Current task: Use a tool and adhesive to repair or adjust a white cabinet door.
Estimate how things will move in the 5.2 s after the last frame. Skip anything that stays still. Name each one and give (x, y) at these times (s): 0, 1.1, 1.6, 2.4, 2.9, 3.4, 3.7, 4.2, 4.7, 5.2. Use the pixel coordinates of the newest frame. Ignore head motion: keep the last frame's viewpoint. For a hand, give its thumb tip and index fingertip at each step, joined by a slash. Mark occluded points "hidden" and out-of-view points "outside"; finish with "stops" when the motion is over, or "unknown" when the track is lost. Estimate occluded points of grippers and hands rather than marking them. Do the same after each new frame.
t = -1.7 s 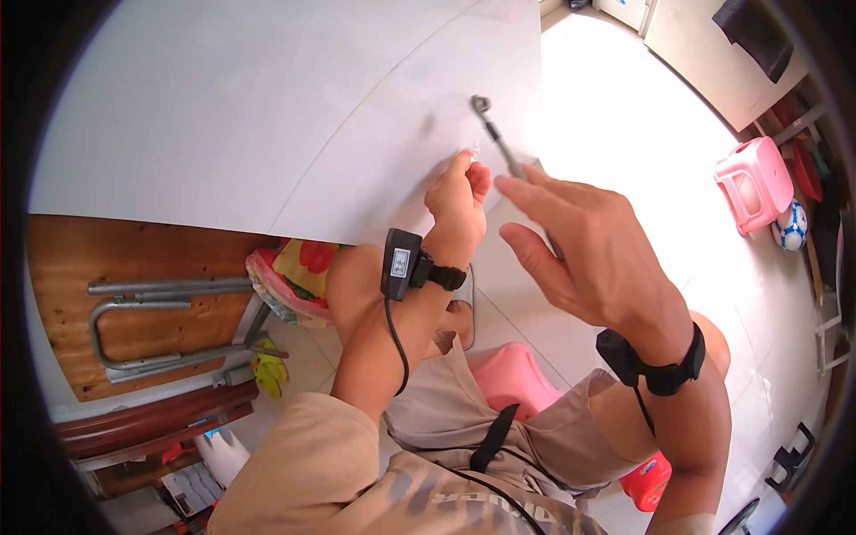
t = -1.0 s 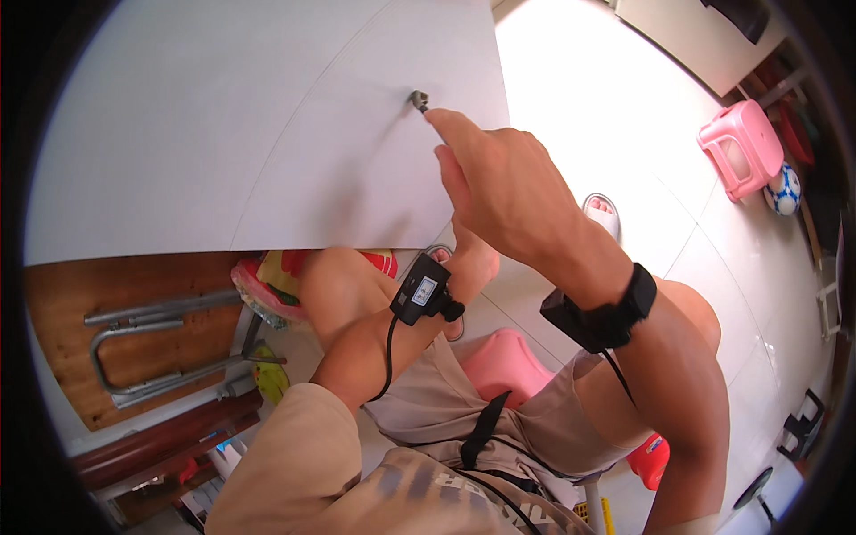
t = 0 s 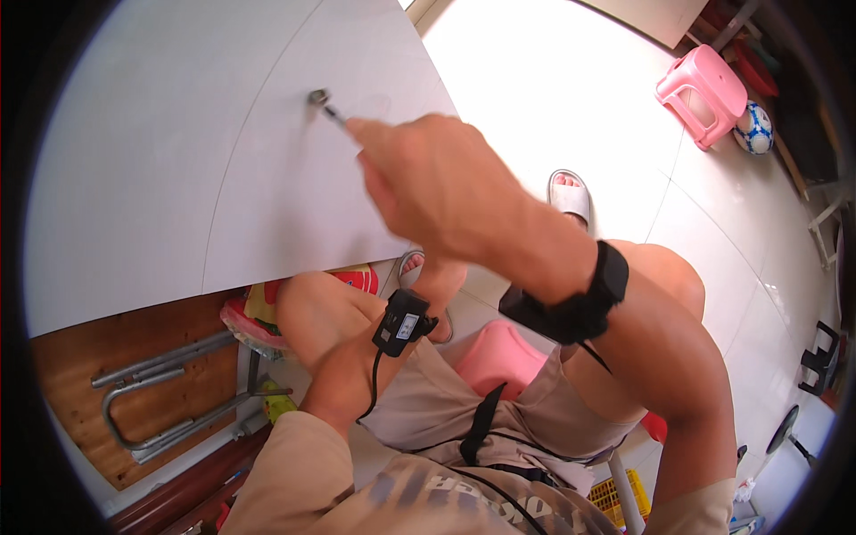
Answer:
metal socket wrench with black band: (338, 118) (356, 91) (357, 98) (430, 18) (414, 111) (361, 87) (342, 134) (346, 154) (374, 86) (350, 104)
crumpled white tissue: hidden hidden hidden (279, 93) hidden hidden hidden hidden (286, 165) (316, 152)
left hand: (470, 191)/(472, 203) (469, 185)/(471, 189) (464, 190)/(461, 196) (290, 89)/(277, 101) (419, 193)/(407, 186) (482, 252)/(479, 212) (463, 313)/(466, 282) (458, 304)/(458, 276) (308, 155)/(297, 162) (332, 152)/(321, 154)
right hand: (372, 164)/(377, 155) (400, 138)/(402, 138) (393, 142)/(404, 147) (436, 62)/(446, 77) (427, 177)/(431, 163) (364, 144)/(382, 131) (326, 199)/(354, 181) (333, 222)/(364, 209) (363, 144)/(388, 139) (347, 156)/(364, 150)

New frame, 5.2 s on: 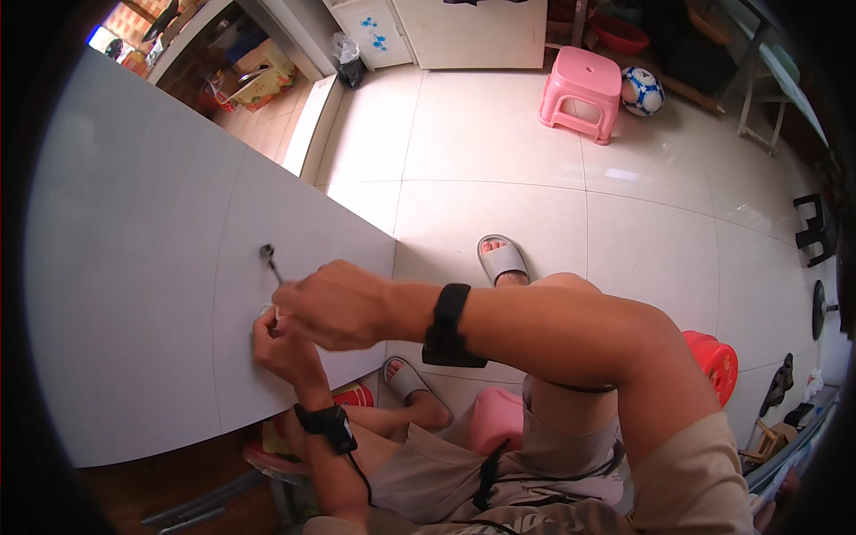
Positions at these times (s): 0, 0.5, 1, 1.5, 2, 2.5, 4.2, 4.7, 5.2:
metal socket wrench with black band: (278, 276) (278, 252) (265, 281) (269, 276) (281, 274) (278, 297) (283, 238) (269, 304) (290, 291)
crumpled white tissue: (273, 310) (270, 307) (267, 310) (264, 314) hidden hidden (305, 310) hidden hidden
left hand: (284, 308)/(277, 310) (287, 298)/(278, 304) (295, 299)/(282, 303) (278, 305)/(272, 312) (328, 295)/(317, 294) (325, 293)/(314, 290) (314, 295)/(306, 299) (289, 307)/(282, 314) (295, 305)/(291, 315)
right hand: (290, 316)/(301, 305) (281, 302)/(293, 284) (272, 337)/(285, 310) (279, 340)/(278, 307) (286, 343)/(293, 307) (290, 364)/(291, 327) (291, 295)/(286, 259) (298, 372)/(281, 335) (299, 358)/(292, 322)

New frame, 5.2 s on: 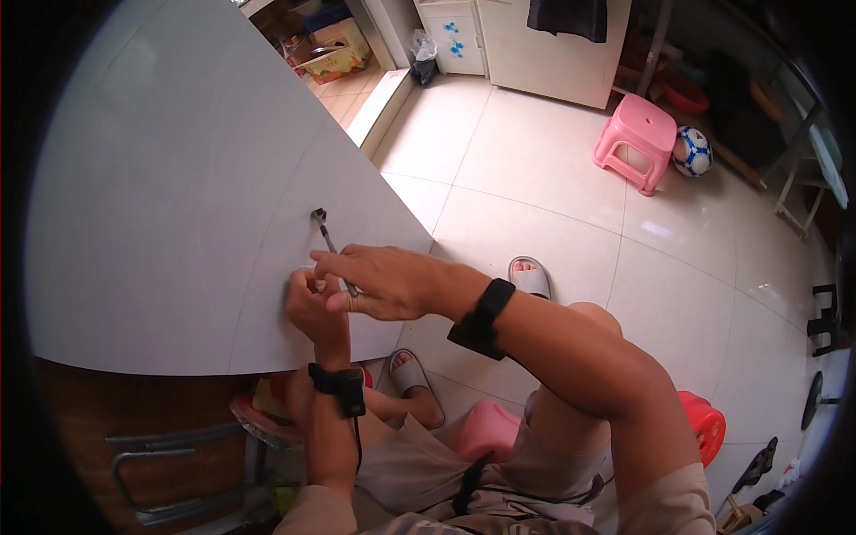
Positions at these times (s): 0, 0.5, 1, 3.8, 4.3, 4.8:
metal socket wrench with black band: (333, 250) (299, 271) (310, 273) (283, 390) (300, 358) (287, 363)
left hand: (326, 270)/(318, 279) (356, 277)/(344, 281) (279, 283)/(273, 296) unknown
right hand: (327, 313)/(323, 282) (307, 321)/(305, 297) (309, 332)/(310, 300) (314, 438)/(313, 411) (314, 396)/(318, 378) (292, 408)/(294, 383)

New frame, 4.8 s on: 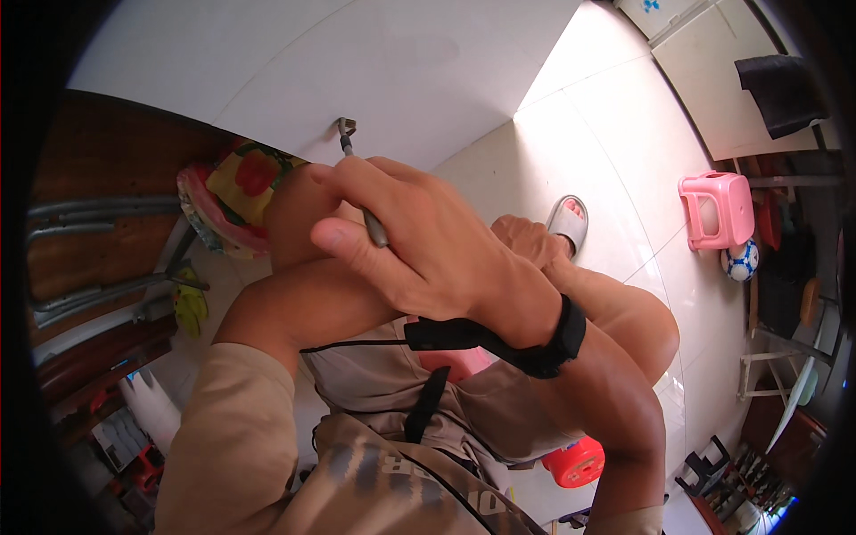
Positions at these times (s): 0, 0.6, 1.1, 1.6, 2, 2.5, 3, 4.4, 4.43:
metal socket wrench with black band: (350, 155) (469, 85) (656, 71) (403, 166) (413, 165) (351, 299) (376, 285) (386, 287) (389, 275)
crumpled white tissue: hidden hidden (579, 198) (570, 161) (567, 158) (542, 103) (529, 91) (534, 105) (534, 104)
left hand: (532, 261)/(530, 253) (591, 237)/(580, 222) (575, 194)/(559, 196) (565, 155)/(553, 163) (564, 153)/(551, 161) (537, 102)/(530, 113) (522, 89)/(518, 97) (522, 101)/(514, 109) (522, 101)/(514, 109)
right hand: (325, 236)/(331, 189) (497, 128)/(446, 133) (771, 149)/(650, 101) (420, 283)/(416, 261) (411, 287)/(410, 278) (414, 401)/(394, 365) (419, 378)/(390, 326) (398, 387)/(398, 312) (400, 377)/(404, 298)

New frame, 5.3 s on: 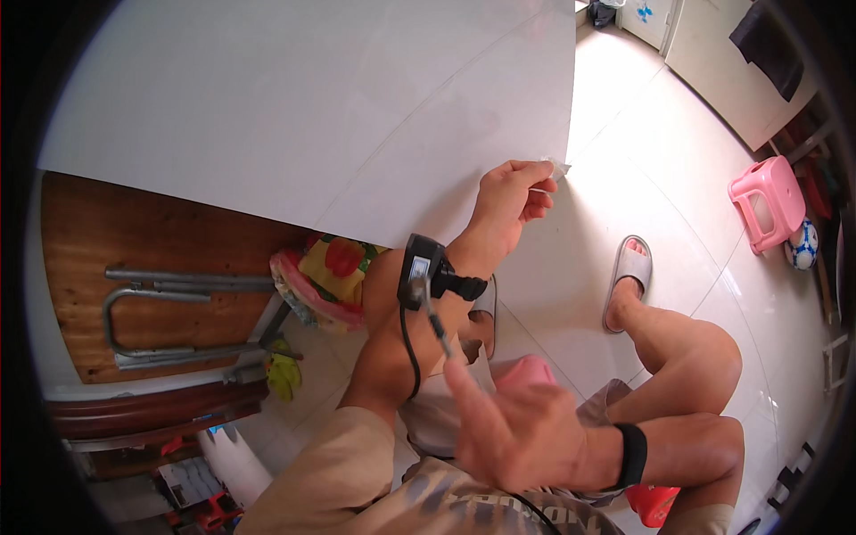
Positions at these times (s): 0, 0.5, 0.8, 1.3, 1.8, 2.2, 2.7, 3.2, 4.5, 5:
metal socket wrench with black band: (445, 344) (481, 288) (540, 193) (525, 96) (558, 77) (598, 75) (631, 141) (524, 225) (499, 213) (449, 196)
crumpled white tissue: (558, 169) (558, 170) (540, 164) (480, 134) (423, 98) (472, 25) (476, 1) outside (544, 21) (505, 102)
left hand: (548, 166)/(543, 173) (551, 169)/(546, 175) (527, 158)/(526, 165) (473, 134)/(475, 140) (412, 89)/(412, 99) (469, 27)/(446, 35) (492, 1)/(468, 3) outside (538, 52)/(528, 47) (505, 102)/(486, 99)
right hand: (471, 422)/(461, 359) (506, 376)/(496, 300) (560, 245)/(550, 188) (547, 135)/(523, 106) (563, 98)/(553, 115) (598, 98)/(585, 118) (496, 267)/(586, 185) (387, 307)/(492, 293) (402, 275)/(453, 290) (388, 283)/(422, 284)

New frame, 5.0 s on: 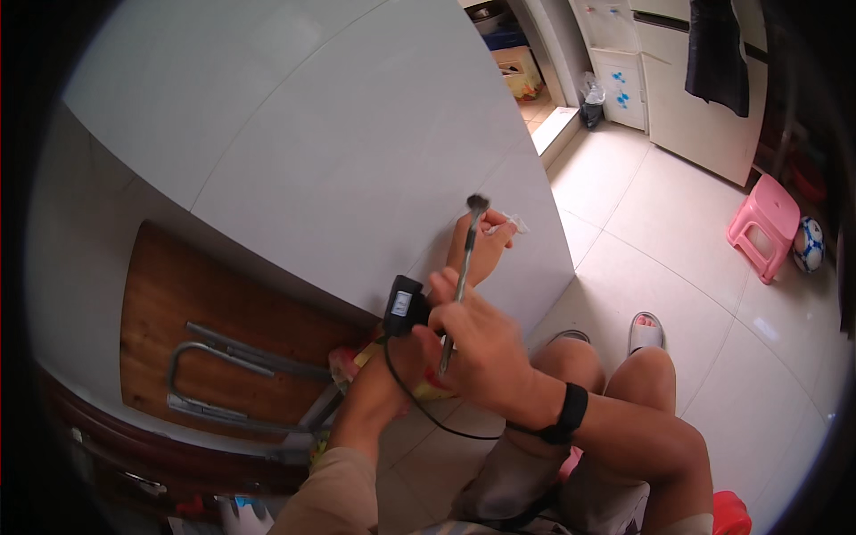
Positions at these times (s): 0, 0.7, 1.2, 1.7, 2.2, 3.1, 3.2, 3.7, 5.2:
metal socket wrench with black band: (461, 281) (477, 253) (473, 242) (448, 276) (462, 282) (476, 238) (474, 242) (474, 270) (485, 306)
crumpled white tissue: (512, 223) (413, 250) (416, 248) (402, 277) (394, 280) (478, 328) (480, 327) (431, 294) (438, 303)
left hand: (512, 224)/(500, 223) (416, 257)/(408, 254) (412, 253)/(406, 251) (403, 279)/(396, 283) (401, 282)/(393, 281) (474, 332)/(468, 333) (480, 331)/(475, 333) (439, 293)/(432, 295) (444, 302)/(439, 305)
right hand: (430, 329)/(447, 326) (473, 289)/(466, 248) (470, 289)/(465, 259) (442, 321)/(439, 294) (457, 316)/(453, 293) (453, 283)/(474, 279) (451, 284)/(472, 280) (457, 294)/(480, 291) (437, 289)/(449, 250)

